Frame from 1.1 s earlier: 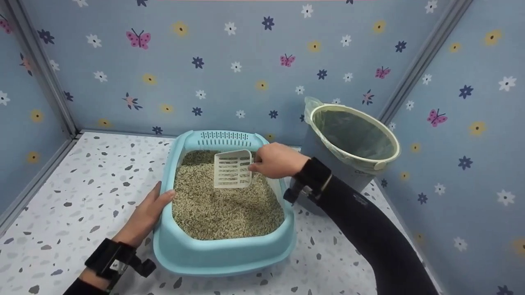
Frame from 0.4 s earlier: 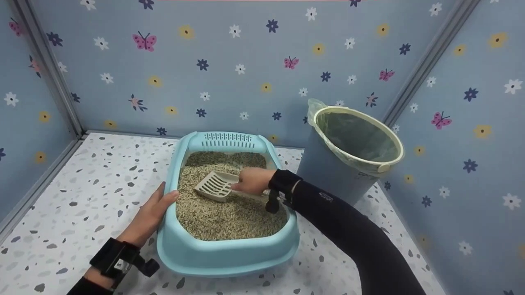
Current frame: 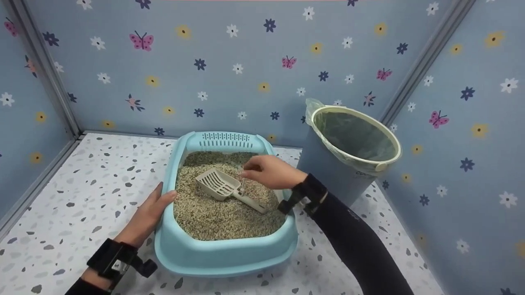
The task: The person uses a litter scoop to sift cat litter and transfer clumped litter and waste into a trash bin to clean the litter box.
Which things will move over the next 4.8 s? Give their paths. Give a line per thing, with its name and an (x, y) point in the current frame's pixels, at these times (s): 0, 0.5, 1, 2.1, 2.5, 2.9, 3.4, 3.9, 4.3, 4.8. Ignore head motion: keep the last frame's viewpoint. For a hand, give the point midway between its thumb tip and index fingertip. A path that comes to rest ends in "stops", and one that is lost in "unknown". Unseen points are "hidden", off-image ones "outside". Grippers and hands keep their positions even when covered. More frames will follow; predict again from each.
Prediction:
light blue litter box: (226, 204) (226, 204) (226, 204) (215, 203) (213, 203) (204, 203) (204, 203) (204, 205) (205, 205) (209, 199)
left hand: (165, 179) (162, 181) (165, 188) (148, 200) (138, 198) (124, 188) (119, 186) (120, 185) (127, 200) (120, 187)
right hand: (237, 170) (271, 165) (278, 183) (277, 189) (276, 188) (275, 192) (279, 187) (286, 195) (291, 190) (291, 204)

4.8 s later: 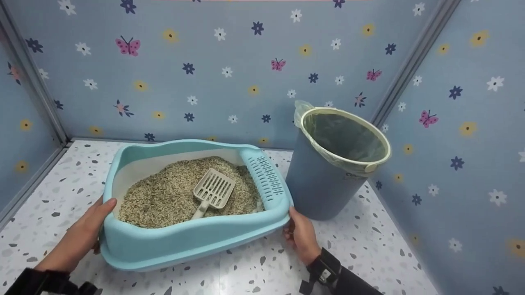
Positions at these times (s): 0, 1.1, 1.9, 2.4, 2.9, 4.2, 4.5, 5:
light blue litter box: (195, 204) (192, 196) (191, 192) (194, 193) (194, 194) (205, 197) stops
left hand: (106, 191) (102, 201) (102, 197) (109, 190) (130, 202) (142, 183) (140, 188) (145, 191)
right hand: (281, 210) (273, 193) (271, 194) (270, 202) (275, 188) (272, 206) (266, 196) (264, 192)

